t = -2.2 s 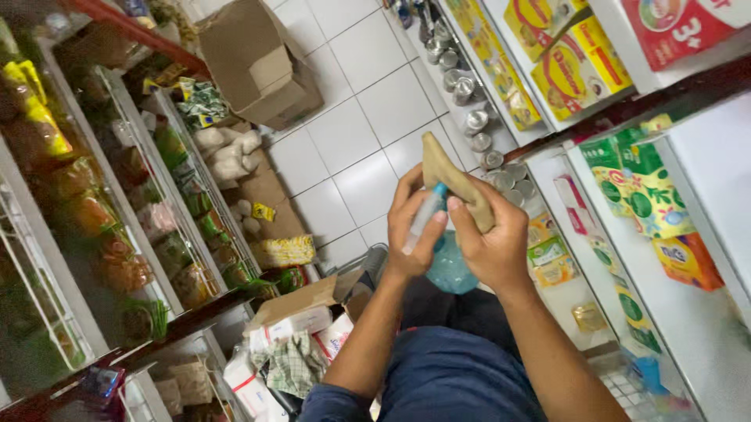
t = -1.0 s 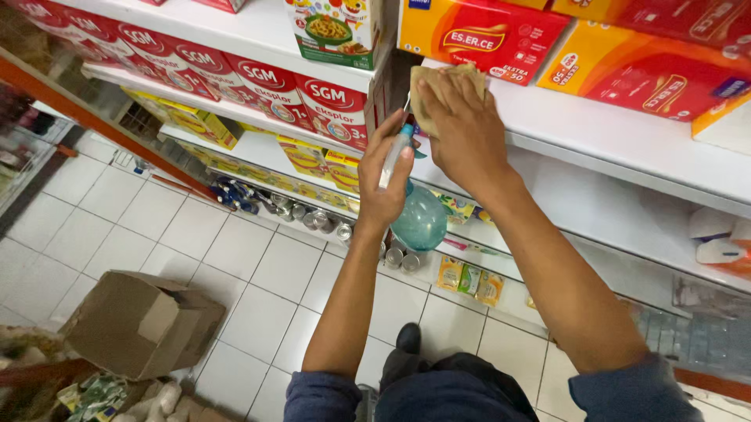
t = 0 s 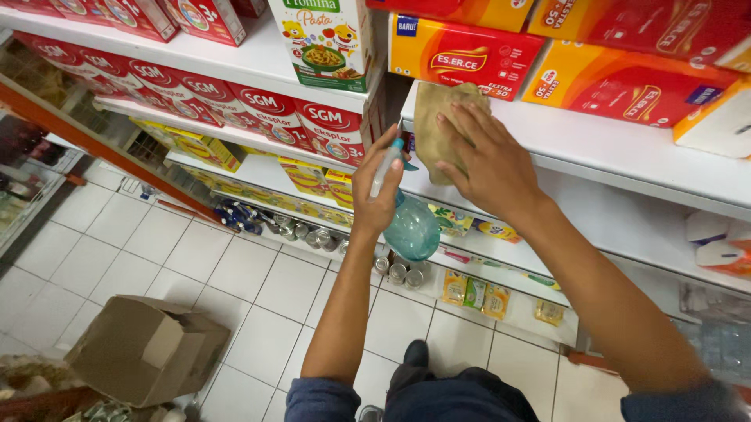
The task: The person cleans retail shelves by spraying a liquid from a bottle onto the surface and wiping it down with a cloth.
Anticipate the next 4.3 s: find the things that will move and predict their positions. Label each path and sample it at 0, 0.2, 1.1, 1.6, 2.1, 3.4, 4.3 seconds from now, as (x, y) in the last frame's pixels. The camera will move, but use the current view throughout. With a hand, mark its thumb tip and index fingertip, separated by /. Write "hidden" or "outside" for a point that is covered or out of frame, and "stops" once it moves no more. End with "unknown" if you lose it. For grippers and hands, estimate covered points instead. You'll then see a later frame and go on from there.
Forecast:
teal spray bottle: (407, 211) (402, 212) (416, 211) (454, 217) (449, 218) (499, 230) (469, 375)
tan cleaning cloth: (446, 123) (429, 108) (443, 115) (508, 138) (526, 143) (522, 136) (428, 321)
left hand: (397, 161)/(404, 158) (394, 159)/(401, 156) (409, 169)/(410, 158) (466, 179)/(462, 164) (467, 180)/(463, 165) (509, 187)/(502, 171) (429, 358)/(422, 334)
right hand: (437, 168)/(440, 118) (420, 151)/(418, 104) (430, 146)/(432, 109) (510, 165)/(512, 134) (523, 167)/(526, 135) (513, 169)/(518, 137) (437, 321)/(420, 304)

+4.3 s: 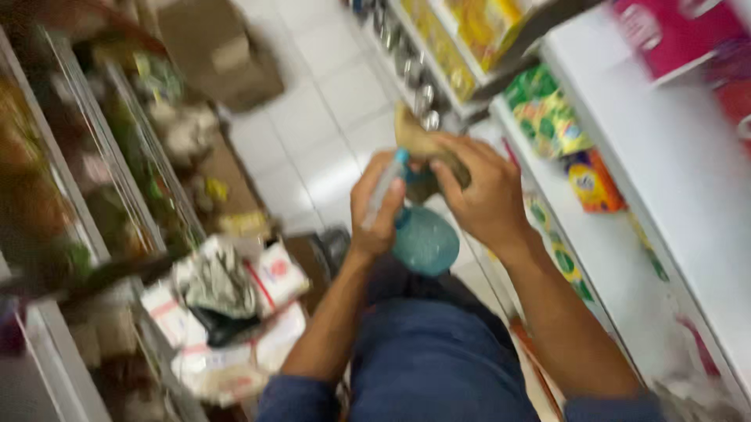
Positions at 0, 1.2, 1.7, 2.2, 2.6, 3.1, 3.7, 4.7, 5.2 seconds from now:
teal spray bottle: (419, 225) (490, 166) (596, 190) (607, 175) (589, 152) (603, 177) (645, 248) (549, 66) (565, 81)
tan cleaning cloth: (427, 155) (588, 157) outside outside outside outside outside outside outside
left hand: (399, 181)/(411, 163) (527, 127)/(537, 125) outside/(715, 161) (711, 148)/(710, 133) (679, 130)/(690, 103) (684, 169)/(701, 148) (738, 274)/outside (607, 8)/outside (608, 13)/(614, 7)
right hand: (435, 162)/(435, 133) (582, 154)/(611, 162) outside outside (723, 176)/outside (703, 192)/outside (734, 267)/outside (649, 65)/(750, 8) (615, 45)/outside

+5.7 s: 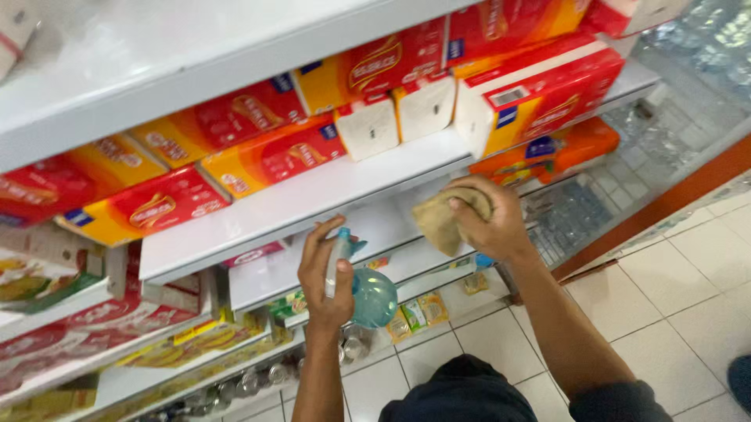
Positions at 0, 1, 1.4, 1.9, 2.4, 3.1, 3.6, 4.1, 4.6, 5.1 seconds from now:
teal spray bottle: (365, 287) (338, 297) (190, 336) (182, 320) (214, 313) (344, 277) (478, 217) (489, 203) (477, 204) (493, 212)
tan cleaning cloth: (449, 216) (402, 222) (272, 256) (241, 265) (253, 273) (406, 221) (593, 163) (626, 105) (544, 112) (528, 126)
red and yellow ES.ER.CE tissue pack: (540, 96) (349, 172) (238, 194) (212, 202) (199, 212) (164, 231) stops
left hand: (344, 258)/(352, 241) (308, 270)/(318, 250) (145, 298)/(159, 278) (119, 295)/(133, 265) (171, 290)/(176, 272) (325, 250)/(331, 235) (515, 133)/(501, 150) (516, 136)/(503, 145) (485, 167)/(481, 148) (505, 169)/(498, 151)
right hand: (452, 203)/(448, 190) (399, 210)/(397, 175) (270, 246)/(262, 204) (239, 254)/(236, 213) (253, 262)/(244, 220) (418, 213)/(410, 205) (622, 163)/(614, 157) (624, 114)/(631, 90) (549, 141)/(539, 114) (531, 156)/(521, 128)

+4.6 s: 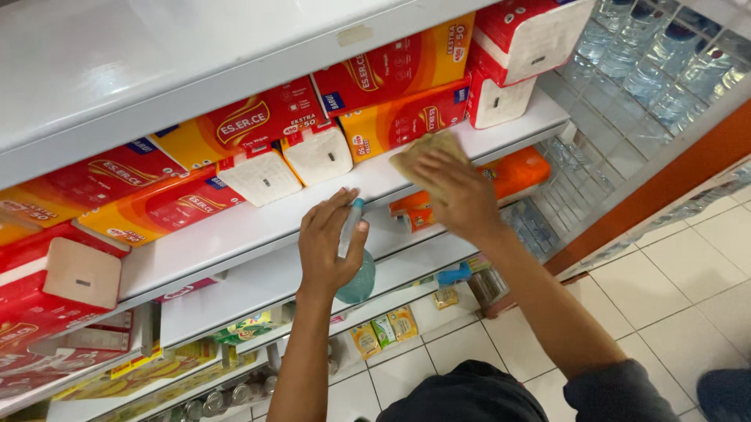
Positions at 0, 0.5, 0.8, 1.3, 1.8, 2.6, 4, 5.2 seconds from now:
teal spray bottle: (356, 263) (370, 272) (375, 275) (386, 271) (409, 265) (410, 272) (405, 264) (276, 310)
tan cleaning cloth: (428, 159) (408, 177) (461, 154) (494, 145) (549, 128) (476, 173) (424, 192) (257, 231)
left hand: (363, 223)/(359, 203) (380, 226)/(374, 207) (381, 228)/(376, 210) (397, 225)/(385, 212) (422, 219)/(412, 207) (421, 227)/(413, 213) (410, 243)/(403, 233) (275, 285)/(264, 271)
right hand: (437, 188)/(421, 162) (416, 206)/(400, 180) (445, 184)/(443, 156) (492, 175)/(485, 148) (535, 160)/(538, 129) (478, 209)/(473, 174) (420, 220)/(423, 189) (289, 273)/(255, 242)

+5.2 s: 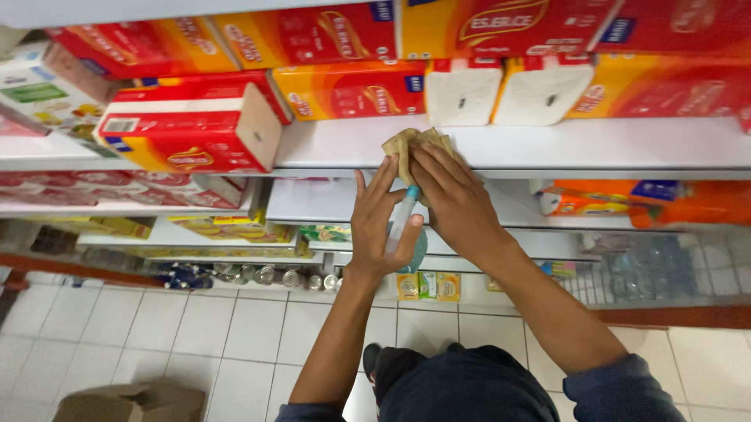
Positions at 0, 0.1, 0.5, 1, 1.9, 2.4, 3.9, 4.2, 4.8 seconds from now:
teal spray bottle: (410, 238) (443, 239) (548, 247) (508, 241) (336, 278) (321, 257) (279, 258) (275, 255) (284, 262)
tan cleaning cloth: (417, 150) (458, 147) (612, 146) (656, 152) (368, 225) (383, 209) (295, 197) (318, 204) (310, 201)
left hand: (420, 214)/(411, 194) (456, 213)/(447, 194) (592, 222)/(581, 201) (539, 223)/(528, 206) (315, 232)/(316, 234) (309, 205)/(315, 214) (263, 222)/(270, 219) (262, 220)/(270, 221) (270, 225)/(272, 217)
right hand: (427, 206)/(413, 161) (462, 197)/(453, 156) (630, 196)/(620, 147) (641, 188)/(640, 151) (378, 228)/(364, 211) (393, 217)/(383, 197) (304, 222)/(284, 203) (324, 231)/(302, 213) (325, 225)/(301, 211)

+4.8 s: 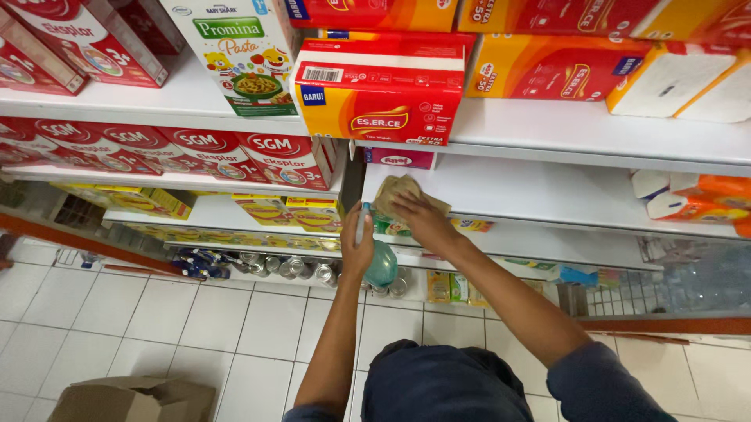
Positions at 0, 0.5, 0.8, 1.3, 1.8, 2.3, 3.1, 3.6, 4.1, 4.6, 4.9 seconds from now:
teal spray bottle: (378, 256) (377, 253) (384, 255) (385, 252) (414, 265) (404, 261) (408, 256) (452, 265) (490, 273) (500, 276) (485, 276)
tan cleaning cloth: (402, 196) (396, 182) (412, 198) (401, 188) (510, 190) (478, 205) (429, 197) (472, 200) (608, 198) (589, 202) (582, 201)
left hand: (369, 217)/(367, 209) (374, 213)/(373, 208) (377, 218)/(377, 215) (373, 212)/(371, 201) (418, 231)/(413, 223) (407, 232)/(399, 223) (413, 237)/(404, 227) (463, 241)/(455, 230) (509, 250)/(504, 237) (512, 251)/(509, 240) (499, 250)/(495, 239)
right hand: (415, 222)/(392, 205) (389, 202)/(378, 177) (424, 220)/(400, 207) (393, 208)/(385, 187) (521, 218)/(507, 196) (472, 229)/(465, 208) (438, 219)/(419, 206) (465, 225)/(452, 204) (599, 223)/(595, 198) (586, 227)/(576, 203) (556, 209)/(561, 190)

